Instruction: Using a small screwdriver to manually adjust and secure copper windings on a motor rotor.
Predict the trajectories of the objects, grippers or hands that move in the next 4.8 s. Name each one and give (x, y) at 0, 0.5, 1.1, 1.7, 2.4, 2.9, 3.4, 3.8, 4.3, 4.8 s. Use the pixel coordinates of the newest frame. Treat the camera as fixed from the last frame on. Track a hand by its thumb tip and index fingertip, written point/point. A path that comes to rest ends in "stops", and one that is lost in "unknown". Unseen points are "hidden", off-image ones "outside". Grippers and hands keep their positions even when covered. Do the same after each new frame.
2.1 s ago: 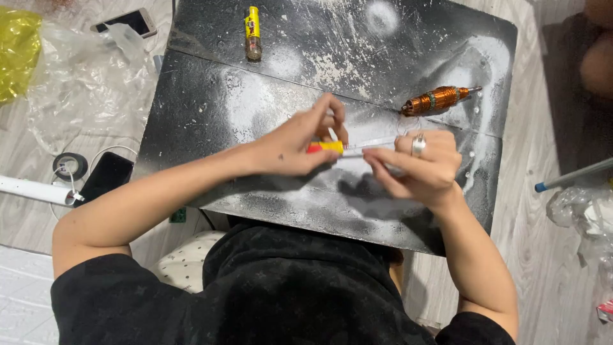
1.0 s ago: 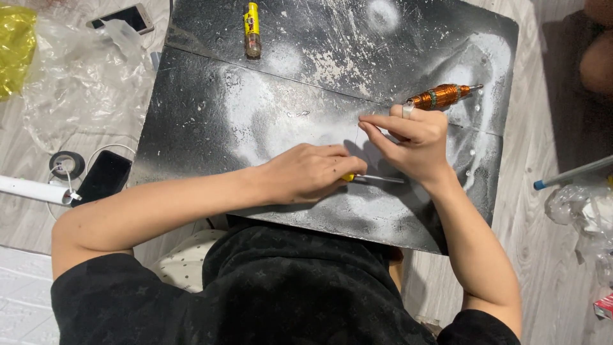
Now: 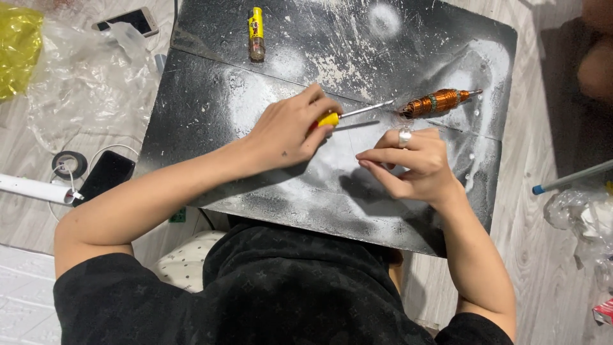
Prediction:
yellow and red handled screwdriver: (331, 119) (345, 171) (334, 140) (341, 161) (338, 152) (332, 127) (343, 153) (331, 131) (341, 154) (340, 145)
left hand: (328, 123)/(336, 111) (340, 171)/(358, 171) (329, 143)/(341, 131) (337, 161)/(355, 136) (332, 151)/(356, 129) (323, 131)/(345, 102) (336, 157)/(359, 122) (322, 133)/(345, 107) (333, 158)/(353, 131) (336, 147)/(346, 117)
right hand: (363, 156)/(362, 161) (368, 130)/(366, 132) (374, 145)/(375, 148) (359, 138)/(358, 139) (380, 121)/(372, 135) (352, 155)/(349, 154) (361, 129)/(356, 125) (356, 143)/(351, 146) (365, 132)/(363, 133) (347, 154)/(348, 160)

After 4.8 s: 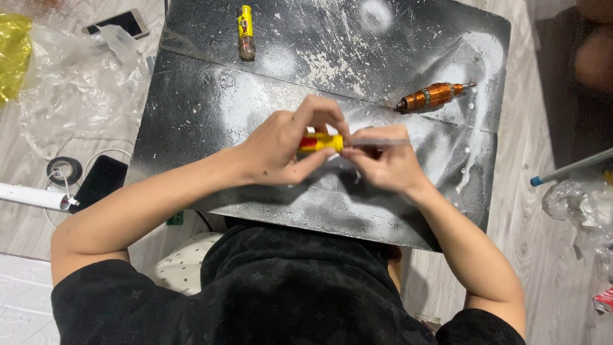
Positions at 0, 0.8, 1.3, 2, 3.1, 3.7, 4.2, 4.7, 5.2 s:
yellow and red handled screwdriver: (334, 143) (330, 155) (334, 127) (333, 118) (325, 143) (327, 154) (333, 164) (338, 158) (337, 140)
left hand: (330, 145)/(340, 115) (324, 158)/(341, 136) (329, 131)/(331, 100) (332, 121)/(338, 102) (316, 143)/(333, 125) (319, 155)/(340, 137) (326, 167)/(345, 144) (332, 160)/(344, 127) (333, 144)/(342, 115)
right hand: (342, 152)/(343, 157) (353, 133)/(350, 134) (342, 147)/(335, 146) (347, 146)/(344, 150) (352, 127)/(350, 129) (352, 130)/(347, 131) (352, 141)/(346, 144) (346, 160)/(337, 157) (346, 159)/(338, 160)

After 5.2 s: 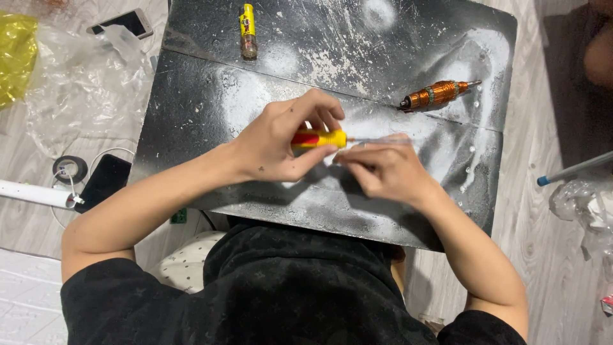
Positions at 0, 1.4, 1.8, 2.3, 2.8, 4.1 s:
yellow and red handled screwdriver: (338, 139) (329, 133) (333, 123) (329, 147) (327, 109) (335, 109)
left hand: (335, 143)/(343, 114) (322, 134)/(340, 111) (328, 129)/(339, 97) (323, 148)/(329, 138) (324, 108)/(329, 101) (335, 110)/(344, 106)
right hand: (348, 158)/(340, 159) (357, 148)/(352, 149) (351, 147)/(347, 145) (357, 130)/(356, 131) (352, 137)/(345, 134) (364, 91)/(359, 87)

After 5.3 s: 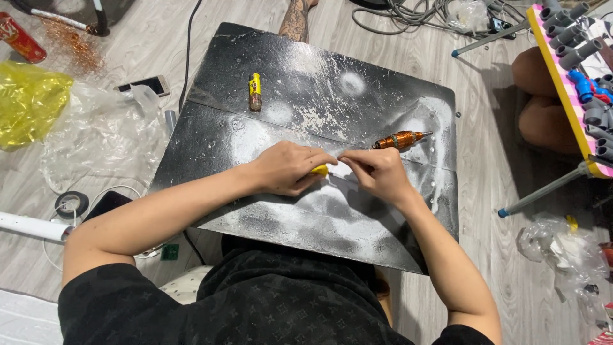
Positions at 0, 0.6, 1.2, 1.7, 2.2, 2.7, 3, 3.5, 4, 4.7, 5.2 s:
yellow and red handled screwdriver: (322, 170) (318, 149) (318, 154) (321, 156) (322, 157) (321, 151) (325, 160) (328, 178) (325, 162) (322, 151) (310, 135)
left hand: (322, 173)/(334, 162) (321, 153)/(327, 142) (319, 158)/(331, 134) (321, 161)/(331, 139) (322, 158)/(337, 143) (322, 155)/(331, 137) (325, 164)/(336, 150) (328, 177)/(342, 167) (326, 165)/(339, 146) (324, 154)/(323, 146) (313, 137)/(311, 135)
right hand: (344, 158)/(340, 157) (336, 170)/(325, 167) (335, 174)/(331, 172) (339, 174)/(330, 171) (337, 167)/(334, 166) (337, 170)/(328, 168) (341, 161)/(334, 160) (340, 163)/(339, 163) (340, 166)/(341, 171) (335, 169)/(331, 170) (340, 167)/(334, 168)

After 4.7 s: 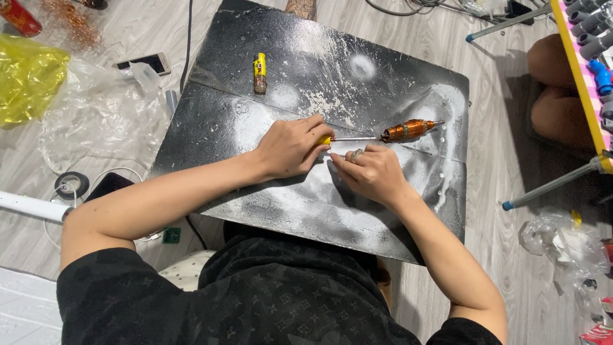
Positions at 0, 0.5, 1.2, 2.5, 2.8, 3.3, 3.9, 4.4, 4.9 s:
yellow and red handled screwdriver: (327, 140) (315, 123) (327, 169) (329, 160) (324, 159) (326, 145) (329, 154) (326, 170) (324, 143)
left hand: (329, 143)/(328, 134) (318, 124)/(316, 122) (328, 173)/(345, 151) (332, 163)/(341, 144) (325, 161)/(342, 133) (330, 150)/(334, 135) (332, 157)/(338, 145) (325, 175)/(337, 158) (329, 148)/(329, 137)
right hand: (340, 158)/(335, 159) (345, 157)/(338, 158) (352, 144)/(349, 141) (339, 153)/(336, 152) (349, 152)/(346, 156) (340, 161)/(340, 166) (336, 157)/(331, 158) (345, 150)/(344, 155) (338, 159)/(339, 164)

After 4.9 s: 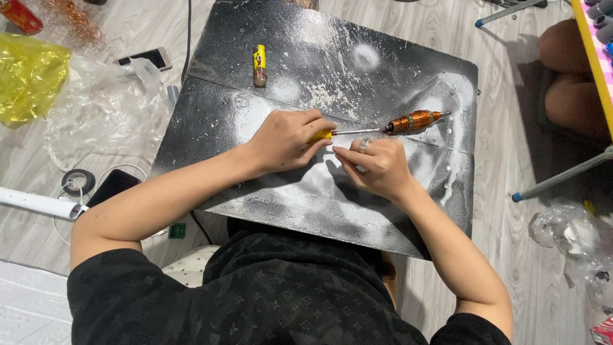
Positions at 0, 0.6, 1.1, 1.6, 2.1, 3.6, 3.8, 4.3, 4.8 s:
yellow and red handled screwdriver: (326, 134) (329, 164) (325, 146) (325, 136) (326, 160) (326, 148) (326, 146) (325, 138) (324, 162)
left hand: (331, 139)/(331, 128) (329, 168)/(340, 150) (326, 150)/(331, 135) (329, 141)/(329, 131) (328, 165)/(338, 146) (326, 148)/(325, 141) (326, 145)/(325, 141) (329, 143)/(332, 130) (322, 167)/(338, 149)
right hand: (341, 151)/(342, 156) (346, 148)/(345, 150) (346, 152)/(346, 156) (341, 155)/(340, 159) (343, 144)/(341, 144) (341, 152)/(339, 153) (340, 156)/(338, 157) (337, 157)/(338, 163) (349, 141)/(347, 146)

